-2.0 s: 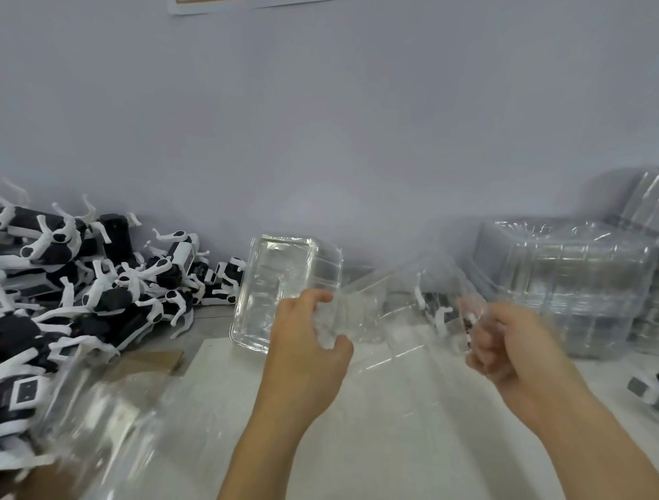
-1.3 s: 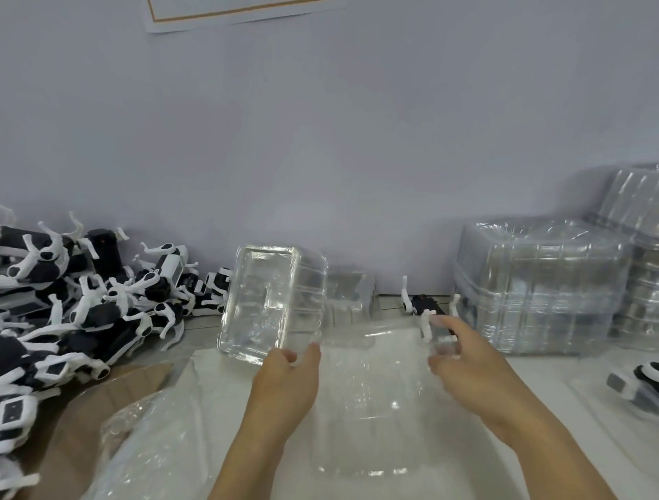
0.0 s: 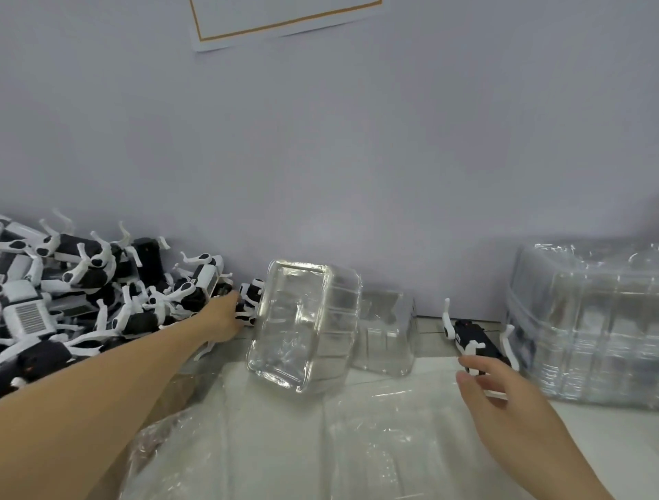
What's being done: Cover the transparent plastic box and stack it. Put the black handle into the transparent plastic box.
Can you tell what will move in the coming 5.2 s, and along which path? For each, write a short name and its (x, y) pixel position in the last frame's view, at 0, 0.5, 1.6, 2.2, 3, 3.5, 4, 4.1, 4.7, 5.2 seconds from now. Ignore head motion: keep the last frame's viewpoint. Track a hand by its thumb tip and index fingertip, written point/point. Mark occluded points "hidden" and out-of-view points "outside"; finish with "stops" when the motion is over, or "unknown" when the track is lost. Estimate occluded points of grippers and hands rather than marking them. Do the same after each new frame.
clear plastic blister tray: (396, 443) (396, 443) (396, 443) (396, 443) (396, 477) (392, 460) (388, 461) stops
black and white toy robot dog: (242, 297) (249, 283) (345, 363) (416, 308) (387, 381) (384, 357) (381, 407) (381, 408) (383, 395) (381, 404)
left hand: (239, 319)/(236, 305) (240, 285)/(239, 292) (304, 348)/(318, 358) (340, 368)/(348, 354) (329, 378)/(354, 370) (327, 374)/(354, 373) (328, 378)/(350, 379) (325, 377)/(347, 375) (323, 377)/(345, 378) (355, 374)/(351, 373)
right hand: (453, 372)/(450, 358) (453, 376)/(445, 363) (382, 405)/(403, 300) (415, 339)/(424, 324) (389, 407)/(384, 376) (415, 377)/(379, 339) (412, 421)/(380, 396) (410, 424)/(373, 393) (410, 419)/(377, 393) (401, 416)/(366, 386)

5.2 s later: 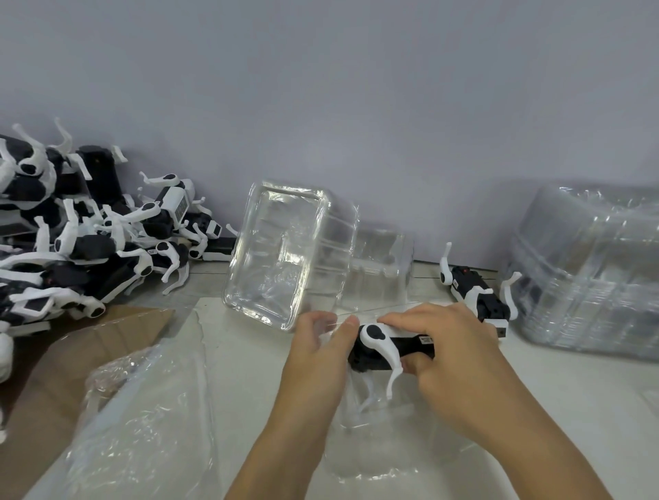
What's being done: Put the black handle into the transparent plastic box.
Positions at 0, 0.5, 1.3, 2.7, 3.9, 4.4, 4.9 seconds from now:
clear plastic blister tray: (383, 400) (387, 397) (412, 397) (391, 404) (405, 399) (414, 401) (415, 352)
black and white toy robot dog: (393, 347) (390, 359) (405, 355) (394, 359) (395, 348) (404, 348) (401, 322)
left hand: (355, 314)/(349, 313) (337, 353)/(342, 316) (367, 321)/(343, 314) (339, 315)/(348, 319) (339, 322)/(345, 311) (415, 352)/(406, 323) (421, 375)/(400, 304)
right hand: (399, 358)/(365, 327) (392, 366)/(364, 333) (429, 343)/(436, 320) (359, 353)/(356, 333) (454, 370)/(376, 371) (449, 363)/(402, 375) (558, 270)/(523, 233)

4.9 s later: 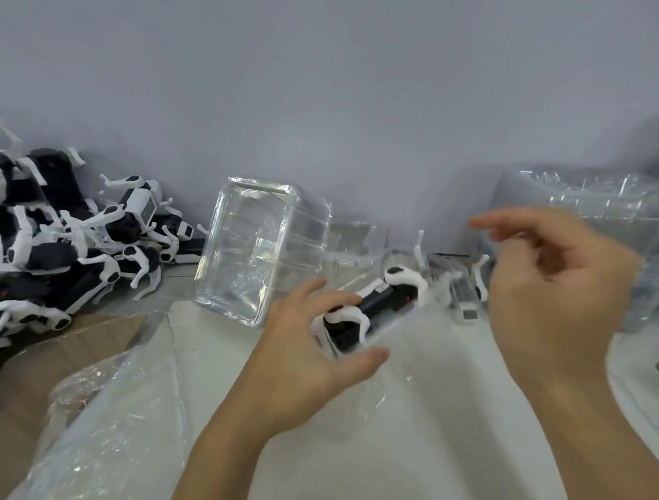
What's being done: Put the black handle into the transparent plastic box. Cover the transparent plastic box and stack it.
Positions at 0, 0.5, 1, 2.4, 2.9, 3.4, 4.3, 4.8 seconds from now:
clear plastic blister tray: (376, 335) (324, 232) (322, 230) (531, 398) hidden hidden hidden hidden
black and white toy robot dog: (371, 309) (332, 226) (333, 229) (507, 362) hidden hidden hidden hidden
clear plastic blister tray: (111, 418) (111, 418) (111, 418) (111, 418) (156, 418) (186, 419) (311, 197) (313, 245)
left hand: (391, 359)/(371, 292) (268, 248)/(328, 262) (259, 259)/(318, 260) (280, 267)/(291, 252) unknown
right hand: (514, 248)/(478, 214) (355, 266)/(347, 239) (365, 272)/(351, 230) (377, 340)/(353, 294) (582, 345)/(558, 301) (357, 318)/(327, 313) (322, 282)/(382, 208) (343, 319)/(318, 264)

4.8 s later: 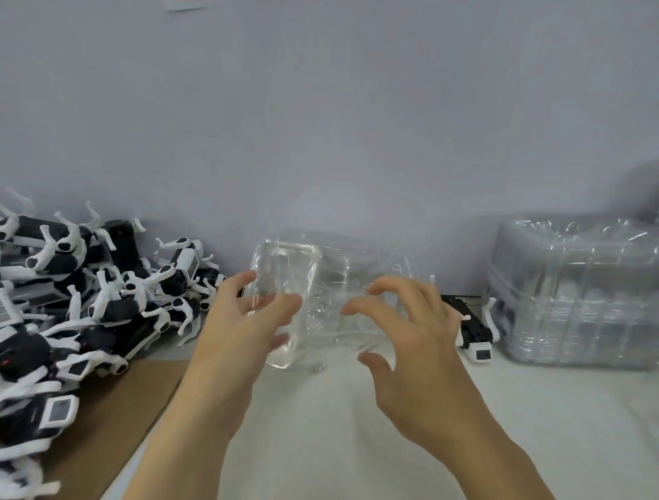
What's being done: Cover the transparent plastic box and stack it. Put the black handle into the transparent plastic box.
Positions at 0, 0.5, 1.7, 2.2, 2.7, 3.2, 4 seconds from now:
clear plastic blister tray: (335, 299) (415, 332) (362, 413) (362, 413) (362, 413) (362, 413) (356, 434)
black and white toy robot dog: (181, 267) (181, 267) (184, 265) (222, 204) (340, 292) (390, 281) (348, 384)
left hand: (305, 302)/(268, 266) (365, 334)/(343, 312) (192, 279)/(166, 269) (242, 220)/(222, 216) (376, 332)/(347, 306) (318, 339)/(333, 326) (291, 371)/(291, 366)
right hand: (363, 361)/(339, 314) (461, 325)/(458, 291) (398, 356)/(410, 329) (400, 339)/(408, 302) (351, 310)/(330, 318) (388, 294)/(394, 291) (362, 373)/(356, 360)

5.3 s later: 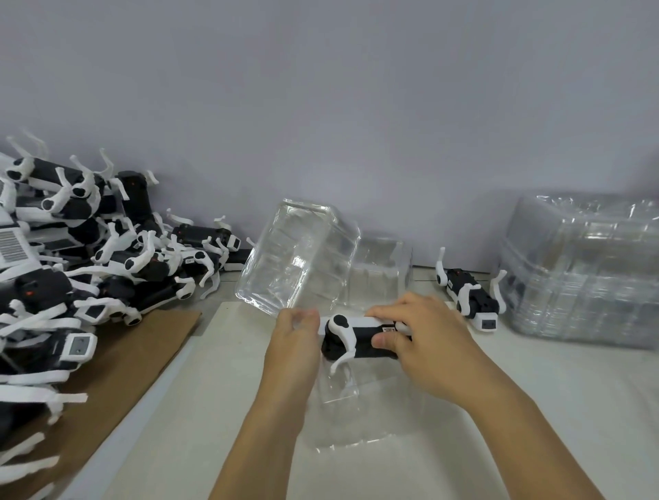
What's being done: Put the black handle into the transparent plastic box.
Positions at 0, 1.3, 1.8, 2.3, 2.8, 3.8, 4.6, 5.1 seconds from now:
black and white toy robot dog: (362, 338) (361, 349) (362, 352) (375, 349) (378, 346) (354, 351) (362, 348) (373, 346)
left hand: (313, 311)/(320, 308) (318, 323)/(322, 312) (335, 317)/(317, 312) (337, 315)/(317, 312) (344, 317)/(316, 315) (316, 302)/(325, 316) (317, 302)/(329, 309) (324, 304)/(329, 315)
right hand: (368, 325)/(357, 305) (368, 331)/(357, 320) (368, 331)/(358, 323) (404, 338)/(402, 313) (431, 332)/(425, 339) (332, 347)/(338, 346) (333, 352)/(333, 319) (405, 317)/(366, 301)

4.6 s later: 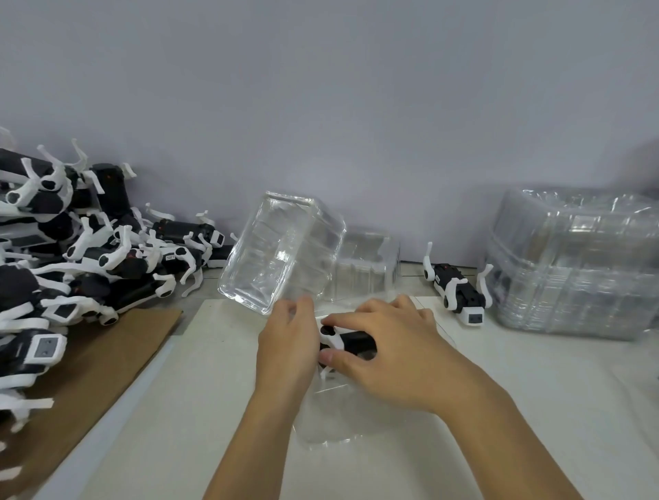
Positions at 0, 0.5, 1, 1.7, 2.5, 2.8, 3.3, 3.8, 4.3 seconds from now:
clear plastic blister tray: (350, 387) (359, 375) (364, 374) (362, 375) (372, 375) (374, 367) (368, 265) (325, 232) (327, 232)
black and white toy robot dog: (348, 344) (359, 342) (367, 337) (359, 340) (380, 330) (379, 336) (363, 260) (338, 235) (341, 235)
left hand: (302, 298)/(314, 305) (309, 300)/(315, 311) (335, 312)/(316, 307) (332, 310)/(317, 308) (409, 336)/(392, 304) (416, 388)/(393, 315) (354, 249)/(362, 248) (281, 235)/(342, 237) (272, 238)/(337, 238)
right hand: (318, 349)/(318, 315) (391, 312)/(352, 296) (419, 308)/(384, 318) (408, 341)/(345, 361) (426, 312)/(383, 308) (440, 294)/(404, 287) (450, 241)/(439, 226) (354, 274)/(357, 246) (354, 277)/(358, 252)

